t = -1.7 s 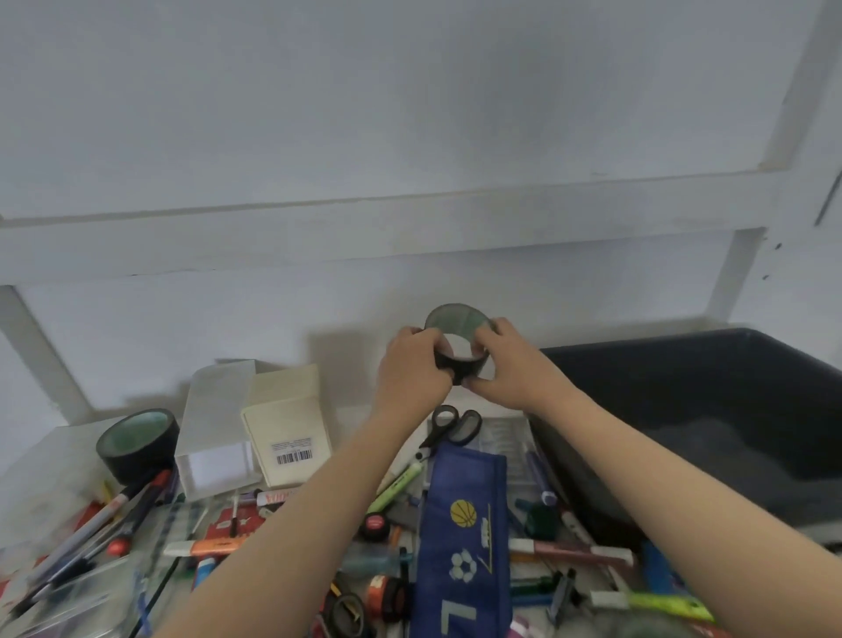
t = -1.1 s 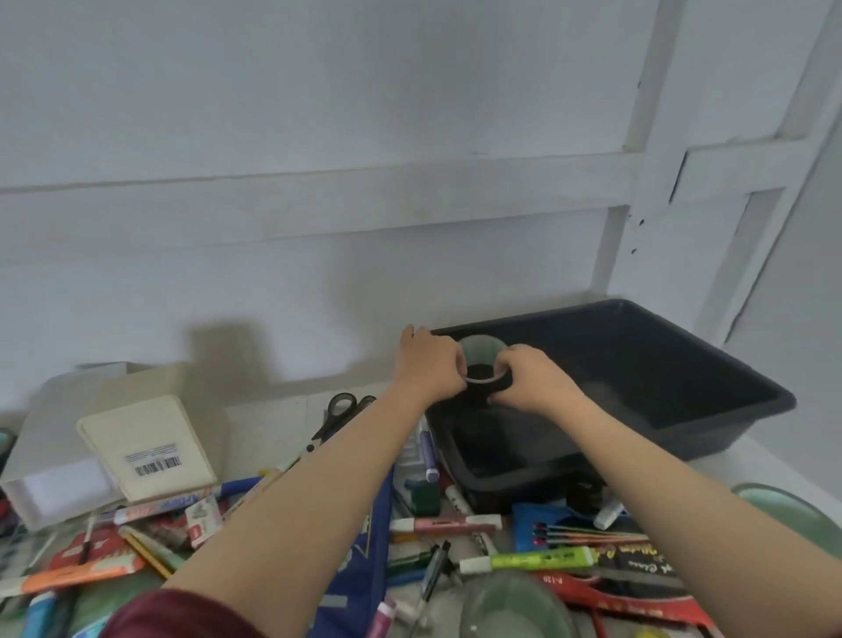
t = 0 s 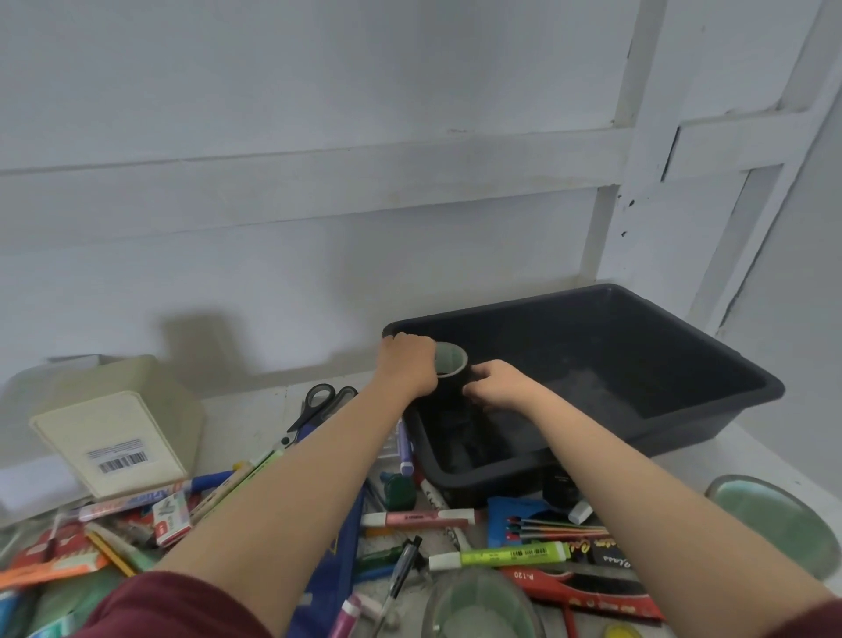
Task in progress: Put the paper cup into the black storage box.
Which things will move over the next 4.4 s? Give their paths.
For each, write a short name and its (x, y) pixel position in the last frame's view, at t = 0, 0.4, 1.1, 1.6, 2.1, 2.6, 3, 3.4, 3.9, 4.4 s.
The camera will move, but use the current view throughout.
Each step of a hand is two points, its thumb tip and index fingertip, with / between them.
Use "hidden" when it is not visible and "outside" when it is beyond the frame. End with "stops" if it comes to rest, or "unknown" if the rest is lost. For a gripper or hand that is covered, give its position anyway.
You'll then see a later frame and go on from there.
black tape roll: (480, 610) (480, 610) outside (473, 392) (469, 413) (464, 415) stops
left hand: (425, 366)/(429, 353) (420, 394)/(429, 380) (443, 590)/(442, 591) (423, 369)/(425, 375) (446, 384)/(442, 385) (448, 391)/(438, 379) (476, 416)/(443, 403) (471, 421)/(445, 401) (445, 372)/(451, 378) (591, 381)/(607, 384)
right hand: (465, 389)/(469, 362) (464, 392)/(470, 408) (503, 597)/(495, 581) (478, 349)/(479, 339) (490, 406)/(486, 387) (484, 417)/(481, 382) (487, 417)/(478, 383) (482, 416)/(476, 384) (502, 417)/(490, 387) (613, 422)/(588, 402)

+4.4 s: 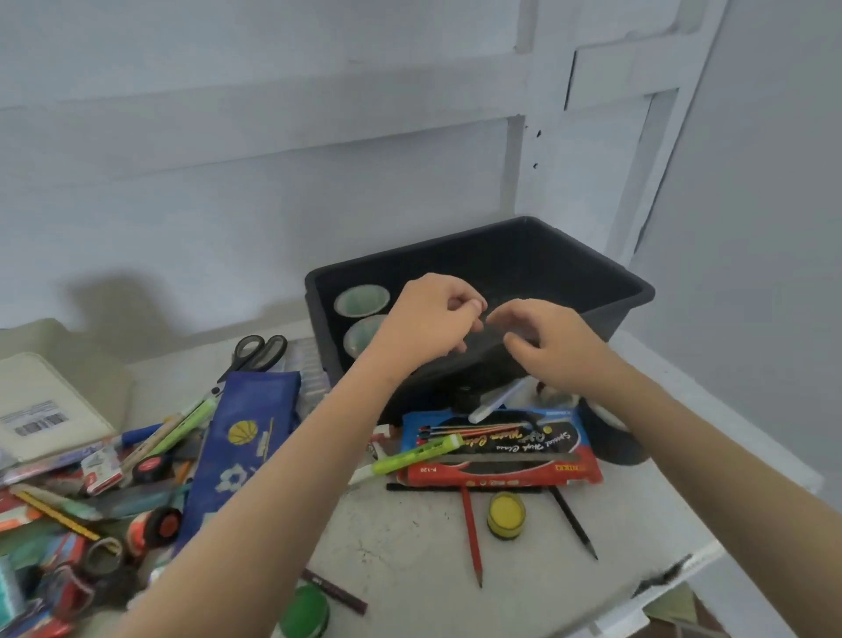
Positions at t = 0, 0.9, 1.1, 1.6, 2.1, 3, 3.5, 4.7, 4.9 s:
black tape roll: (614, 433) (573, 286) (492, 262) (440, 274) (428, 289) (419, 288) stops
left hand: (478, 298)/(489, 298) (521, 266)/(536, 254) (446, 242)/(460, 234) (421, 285)/(425, 279) (413, 300)/(409, 290) (235, 305)/(240, 289) outside outside outside
right hand: (499, 333)/(480, 318) (559, 247)/(571, 269) (489, 236)/(497, 245) (448, 284)/(459, 265) (444, 300)/(439, 287) (279, 312)/(257, 297) outside outside outside

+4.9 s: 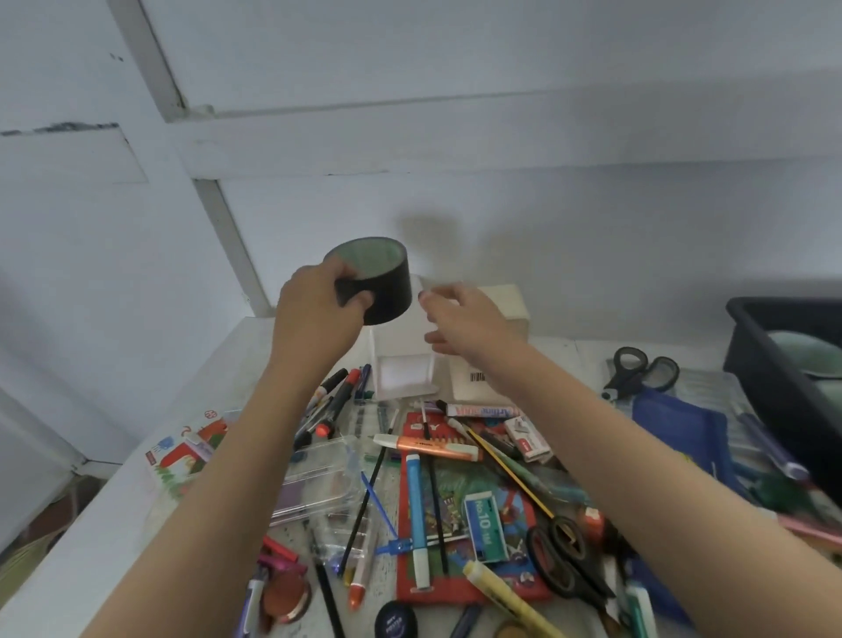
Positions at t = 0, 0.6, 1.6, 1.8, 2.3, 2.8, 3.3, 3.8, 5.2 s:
black tape roll: (370, 279) (713, 284) outside outside outside outside stops
black tape roll: (158, 612) (158, 612) (158, 612) (158, 612) (158, 612) (158, 612) (158, 612) (188, 601) outside
left hand: (361, 288)/(351, 266) (687, 323)/(708, 297) outside outside outside (733, 372)/(726, 349) (274, 500)/(248, 456) (114, 607)/(130, 594) outside
right hand: (419, 287)/(426, 287) (747, 294)/(736, 291) outside outside outside outside (469, 475)/(443, 452) (238, 570)/(225, 588) outside

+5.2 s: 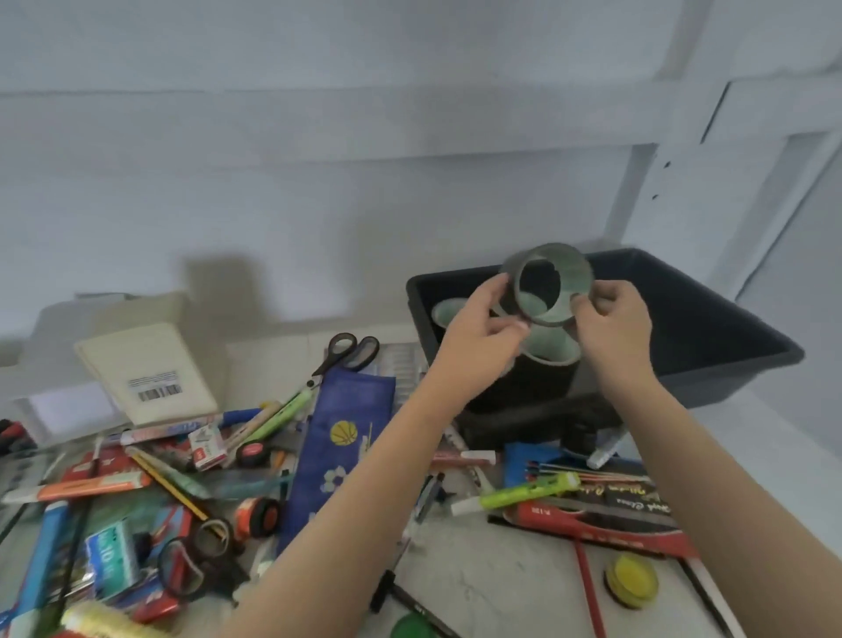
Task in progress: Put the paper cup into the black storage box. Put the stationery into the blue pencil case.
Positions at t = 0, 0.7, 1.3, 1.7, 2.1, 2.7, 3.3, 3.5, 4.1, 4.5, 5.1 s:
black tape roll: (547, 284) (587, 316) (570, 309) stops
left hand: (523, 324)/(510, 275) (577, 294)/(569, 337) (543, 293)/(542, 301) (538, 297)/(541, 312) (492, 284)/(496, 277) (238, 358)/(256, 347) outside outside outside outside (183, 543)/(199, 498)
right hand: (577, 289)/(586, 282) (604, 321)/(607, 308) (587, 309)/(595, 309) (590, 303)/(587, 325) (597, 303)/(608, 301) (332, 328)/(341, 336) (36, 551)/(79, 503) outside/(30, 523) (34, 584)/(50, 513) (183, 486)/(174, 459) (305, 503)/(345, 439)

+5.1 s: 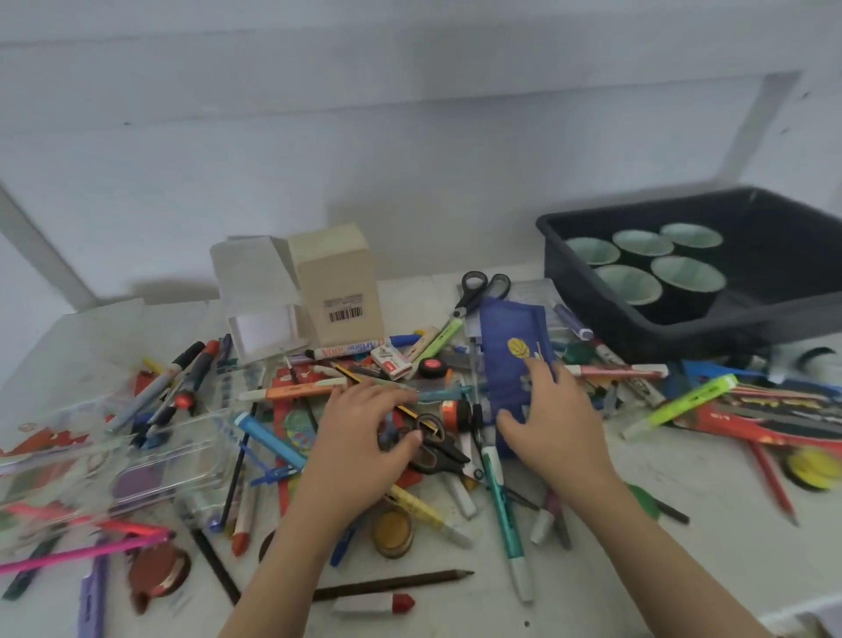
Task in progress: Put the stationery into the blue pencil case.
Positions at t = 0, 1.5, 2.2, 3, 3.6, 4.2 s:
yellow tape roll: hidden hidden (407, 461) (494, 377) (827, 247) (822, 242)
blue pencil case: (518, 362) (560, 354) stops
red colored pencil box: (309, 441) (354, 427) (334, 408) (338, 436) stops
teal staple box: hidden (341, 448) (316, 434) (325, 451) (330, 463) (330, 463)
left hand: (419, 426)/(423, 392) (351, 485)/(348, 400) (319, 461)/(337, 400) (430, 393)/(443, 348) (668, 264)/(687, 233) (734, 269)/(736, 240)
right hand: (499, 403)/(525, 351) (414, 455)/(387, 389) (410, 471)/(405, 467) (506, 354)/(475, 360) (757, 276)/(728, 270) (774, 266)/(780, 262)

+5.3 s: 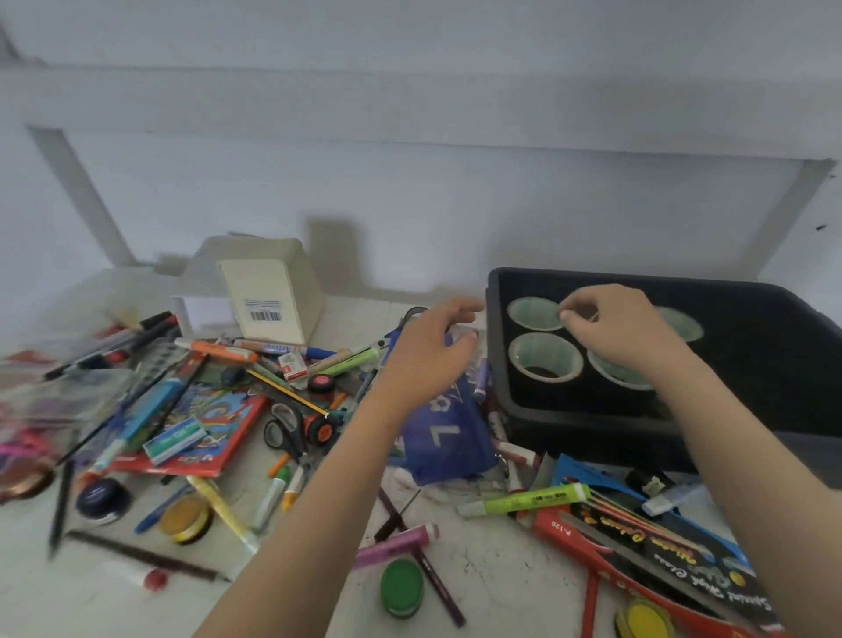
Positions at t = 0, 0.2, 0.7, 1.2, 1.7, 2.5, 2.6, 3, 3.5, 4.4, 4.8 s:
cream desk organizer: (271, 289) (271, 289) (271, 289) (276, 278) (301, 273) (329, 288) (328, 282) (311, 274) (293, 282) (269, 267) (269, 267)
white desk organizer: (204, 292) (204, 292) (204, 292) (204, 292) (204, 292) (204, 292) (204, 292) (204, 292) (204, 292) (199, 267) (180, 245)
white marker with blue cap: (283, 349) (283, 349) (283, 349) (283, 349) hidden hidden hidden (290, 350) (261, 343) stops
left hand: (471, 329)/(486, 301) (377, 315)/(387, 285) (190, 241)/(201, 235) (242, 258)/(240, 241) (271, 297)/(265, 283) (287, 333)/(308, 319) (283, 339)/(306, 325) (275, 345)/(296, 343) (223, 297)/(233, 287) (203, 278)/(182, 277) (199, 300)/(195, 272)
right hand: (558, 308)/(554, 306) (439, 307)/(435, 310) (294, 258)/(313, 264) (299, 225)/(291, 252) (328, 281)/(317, 267) (361, 277)/(340, 271) (361, 275)/(340, 267) (332, 286)/(328, 268) (309, 298)/(314, 272) (221, 257)/(243, 266) (168, 241)/(210, 267)

